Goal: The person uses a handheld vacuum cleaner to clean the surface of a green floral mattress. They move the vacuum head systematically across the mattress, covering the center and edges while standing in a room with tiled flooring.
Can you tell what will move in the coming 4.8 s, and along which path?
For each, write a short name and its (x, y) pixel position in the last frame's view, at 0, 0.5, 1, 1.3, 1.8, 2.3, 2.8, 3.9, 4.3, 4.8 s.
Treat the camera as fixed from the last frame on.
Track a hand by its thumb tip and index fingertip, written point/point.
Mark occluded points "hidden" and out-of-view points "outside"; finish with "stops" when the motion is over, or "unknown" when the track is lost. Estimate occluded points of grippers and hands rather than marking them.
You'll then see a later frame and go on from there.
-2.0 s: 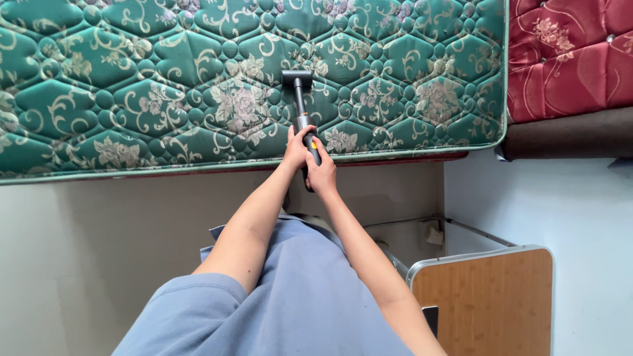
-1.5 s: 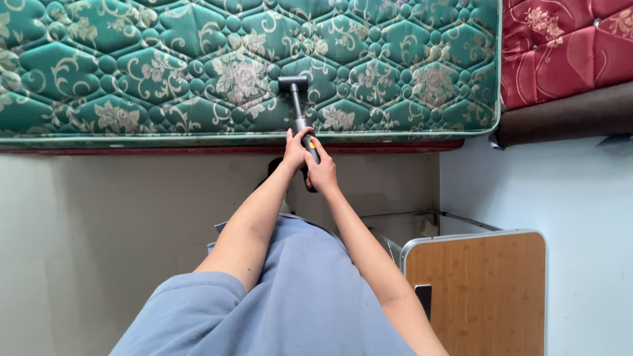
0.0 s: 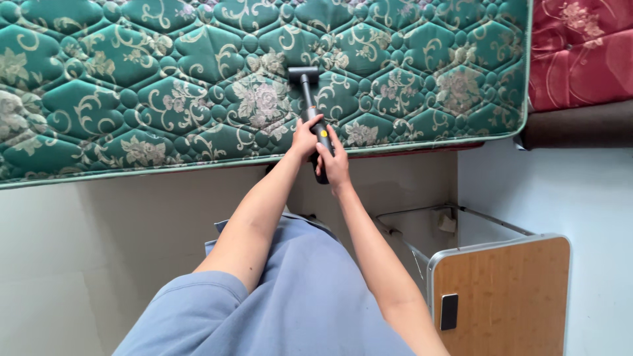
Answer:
black handheld vacuum cleaner: (314, 121) (314, 140) (316, 143) (316, 130) (317, 165) (311, 137) (310, 161) (309, 142) (306, 144) (304, 154)
left hand: (323, 135)/(322, 115) (326, 159)/(327, 147) (334, 155)/(333, 150) (336, 145)/(331, 142) (336, 190)/(333, 184) (326, 157)/(327, 152) (327, 184)/(327, 180) (324, 163)/(323, 159) (319, 165)/(320, 160) (320, 175)/(321, 171)
right hand: (319, 146)/(328, 126) (323, 170)/(326, 155) (324, 165)/(326, 149) (323, 158)/(325, 136) (322, 204)/(333, 184) (314, 168)/(324, 150) (315, 200)/(325, 179) (313, 177)/(322, 159) (310, 179)/(318, 161) (311, 190)/(318, 171)

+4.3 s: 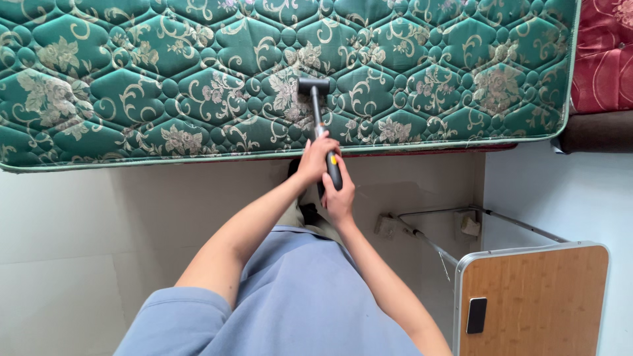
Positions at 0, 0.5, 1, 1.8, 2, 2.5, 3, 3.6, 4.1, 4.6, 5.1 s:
black handheld vacuum cleaner: (322, 137) (320, 148) (318, 134) (314, 110) (315, 132) (316, 156) (307, 128) (301, 163) (300, 113) (302, 161) (295, 128)
left hand: (335, 160)/(336, 155) (335, 170)/(337, 166) (335, 156)/(334, 151) (327, 128)/(329, 127) (331, 152)/(331, 148) (330, 179)/(332, 175) (323, 144)/(324, 141) (314, 184)/(316, 180) (317, 135)/(318, 132) (317, 188)/(318, 183) (310, 149)/(311, 145)
right hand: (324, 175)/(334, 156) (325, 186)/(333, 167) (323, 171)/(331, 152) (316, 145)/(325, 124) (319, 167)/(327, 148) (319, 196)/(329, 177) (310, 165)/(320, 144) (302, 203)/(311, 183) (297, 148)/(309, 129) (301, 203)/(312, 184) (291, 164)/(303, 144)

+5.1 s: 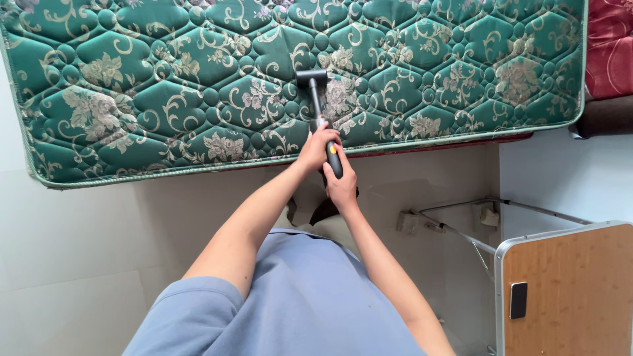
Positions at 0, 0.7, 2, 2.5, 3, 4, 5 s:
black handheld vacuum cleaner: (323, 130) (319, 130) (316, 134) (310, 148) (309, 137) (305, 130) (295, 154)
left hand: (336, 150)/(337, 145) (332, 151)/(333, 147) (329, 154)/(331, 149) (324, 169)/(326, 165) (323, 156)/(325, 152) (322, 149)/(323, 146) (307, 172)/(311, 166)
right hand: (325, 164)/(335, 144) (320, 165)/(329, 146) (320, 169)/(328, 150) (314, 186)/(322, 166) (312, 174)/(322, 153) (309, 169)/(318, 148) (297, 192)/(309, 170)

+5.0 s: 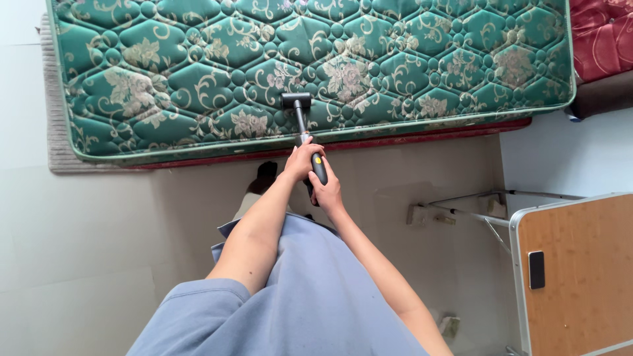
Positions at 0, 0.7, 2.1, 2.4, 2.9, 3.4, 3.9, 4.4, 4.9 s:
black handheld vacuum cleaner: (307, 143) (293, 115) (290, 146) (281, 125) (281, 122) (292, 152) (288, 151) (278, 131) (281, 124)
left hand: (318, 162)/(322, 157) (303, 136)/(308, 132) (300, 166)/(306, 162) (292, 148)/(297, 143) (293, 144)/(298, 139) (304, 173)/(308, 167) (298, 170)/(304, 165) (289, 154)/(294, 148) (292, 149)/(296, 143)
right hand: (311, 173)/(321, 155) (294, 143)/(306, 129) (292, 176)/(303, 160) (282, 156)/(295, 142) (282, 151)/(294, 137) (296, 185)/(307, 167) (291, 182)/(302, 164) (279, 161)/(291, 146) (281, 156)/(294, 142)

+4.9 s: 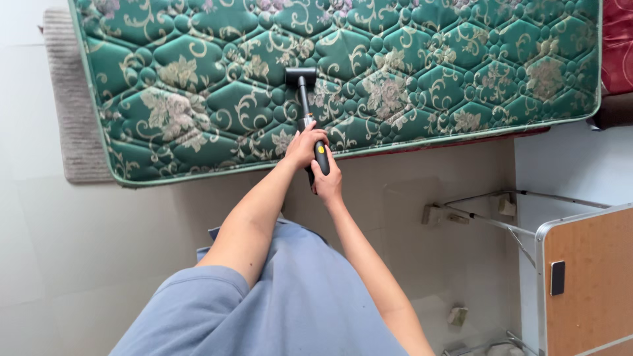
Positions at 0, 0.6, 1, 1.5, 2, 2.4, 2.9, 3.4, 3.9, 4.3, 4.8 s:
black handheld vacuum cleaner: (310, 128) (311, 168) (306, 162) (283, 139) (283, 142) (285, 158) (280, 153) (275, 140) (277, 153) (282, 183) (275, 178)
left hand: (320, 152)/(324, 146) (323, 188)/(327, 182) (319, 182)/(322, 176) (298, 161)/(301, 155) (298, 162)/(301, 155) (300, 178)/(302, 170) (295, 175)/(298, 167) (288, 165)/(292, 158) (290, 174)/(294, 168) (296, 203)/(299, 196) (290, 200)/(294, 192)
right hand: (313, 163)/(324, 146) (317, 204)/(326, 185) (312, 198)/(321, 179) (285, 173)/(296, 155) (285, 175)/(296, 156) (288, 194)/(299, 174) (283, 189)/(294, 169) (275, 173)/(288, 157) (277, 186)/(289, 168) (285, 221)/(296, 200) (280, 215)/(291, 195)

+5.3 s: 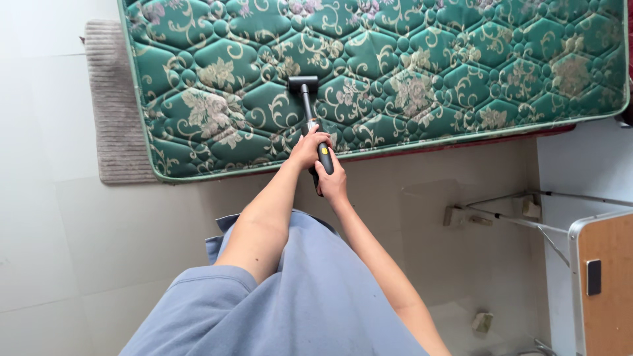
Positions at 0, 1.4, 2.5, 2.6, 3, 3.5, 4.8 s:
black handheld vacuum cleaner: (313, 131) (305, 160) (296, 123) (298, 124) (303, 151) (309, 162) (297, 141)
left hand: (324, 153)/(328, 147) (316, 176)/(321, 169) (307, 147)/(312, 141) (309, 148)/(314, 142) (317, 171)/(321, 165) (323, 181)/(326, 174) (311, 162)/(315, 156)
right hand: (317, 162)/(327, 147) (311, 198)/(320, 174) (298, 158)/(311, 139) (300, 159)/(312, 140) (310, 187)/(319, 166) (318, 200)/(326, 177) (302, 176)/(313, 157)

